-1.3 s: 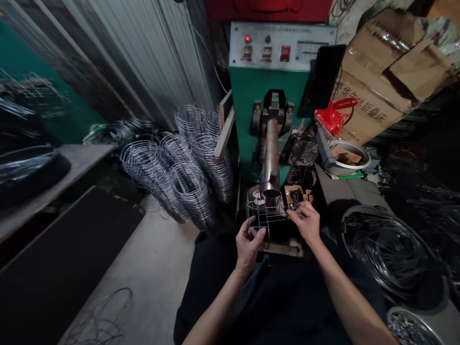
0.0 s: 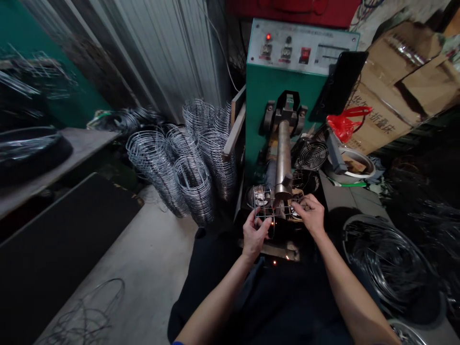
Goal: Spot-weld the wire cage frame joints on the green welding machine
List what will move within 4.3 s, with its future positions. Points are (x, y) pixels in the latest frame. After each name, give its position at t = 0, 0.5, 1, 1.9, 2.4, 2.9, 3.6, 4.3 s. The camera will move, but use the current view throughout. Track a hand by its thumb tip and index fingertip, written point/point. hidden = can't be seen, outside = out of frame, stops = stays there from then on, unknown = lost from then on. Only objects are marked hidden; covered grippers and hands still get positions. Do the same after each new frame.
wire cage frame with long loop: (273, 211) (280, 254) (275, 315) (280, 294) (279, 281) stops
left hand: (271, 219)/(262, 208) (258, 273)/(262, 268) (268, 252)/(272, 248) (264, 224)/(265, 228) (261, 215)/(262, 220) (259, 214)/(261, 220) (260, 214)/(261, 219) (261, 218)/(262, 221)
right hand: (294, 202)/(301, 212) (332, 249)/(327, 236) (292, 253)/(286, 247) (292, 227)/(288, 224) (289, 217)/(285, 217) (288, 214)/(284, 213) (288, 215)/(282, 214) (291, 225)/(297, 237)

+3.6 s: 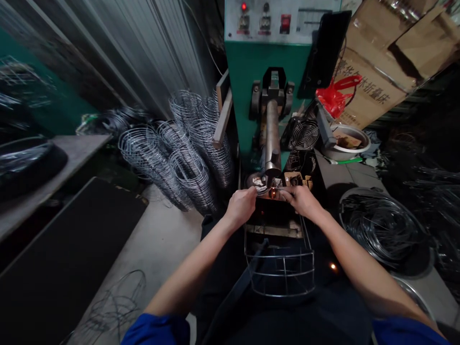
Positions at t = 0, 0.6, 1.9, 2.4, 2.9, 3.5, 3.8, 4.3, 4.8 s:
wire cage frame with long loop: (279, 252) (277, 250) (264, 221) (261, 215) (258, 210) (255, 198) (253, 195) (253, 195) (252, 190)
left hand: (254, 195)/(256, 199) (256, 198)/(257, 201) (265, 239)/(249, 229) (263, 233)/(245, 221) (262, 227)/(245, 216) (256, 214)/(240, 207) (255, 211)/(239, 205) (254, 211)/(239, 205) (251, 205)/(237, 198)
right hand: (281, 192)/(277, 193) (284, 201)/(291, 211) unknown

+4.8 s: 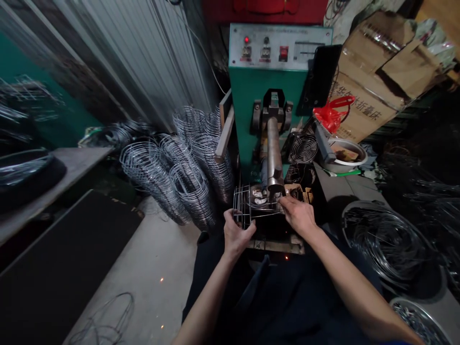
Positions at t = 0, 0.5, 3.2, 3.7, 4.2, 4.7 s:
wire cage frame with long loop: (254, 205) (253, 208) (290, 244) (260, 235) (255, 224) (252, 213)
left hand: (254, 220)/(239, 213) (252, 225)/(236, 217) (281, 260)/(261, 236) (263, 254)/(239, 230) (259, 242)/(236, 221) (256, 233)/(233, 214)
right hand: (285, 205)/(279, 204) (301, 207)/(297, 203) (355, 254)/(343, 243) (292, 235)/(280, 230) (285, 225)/(273, 220) (280, 214)/(269, 209)

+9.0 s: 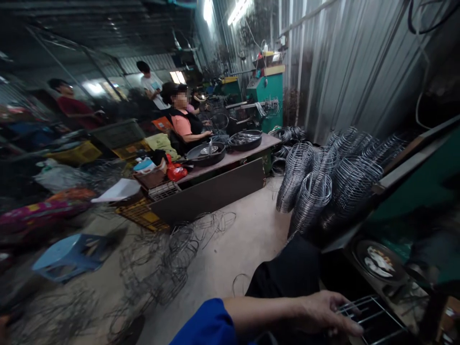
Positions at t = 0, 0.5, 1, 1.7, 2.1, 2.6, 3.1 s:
wire cage frame: (370, 319) (360, 288) (369, 280) (393, 285) (398, 279) (403, 278) (407, 276)
U-shaped bent wire: hidden hidden outside (459, 330) (448, 319) (455, 311) outside
left hand: (361, 344)/(362, 320) (356, 308)/(351, 281) (374, 298)/(360, 269) (393, 306)/(378, 272) (403, 303)/(381, 268) (413, 298)/(388, 265) (420, 290)/(394, 261)

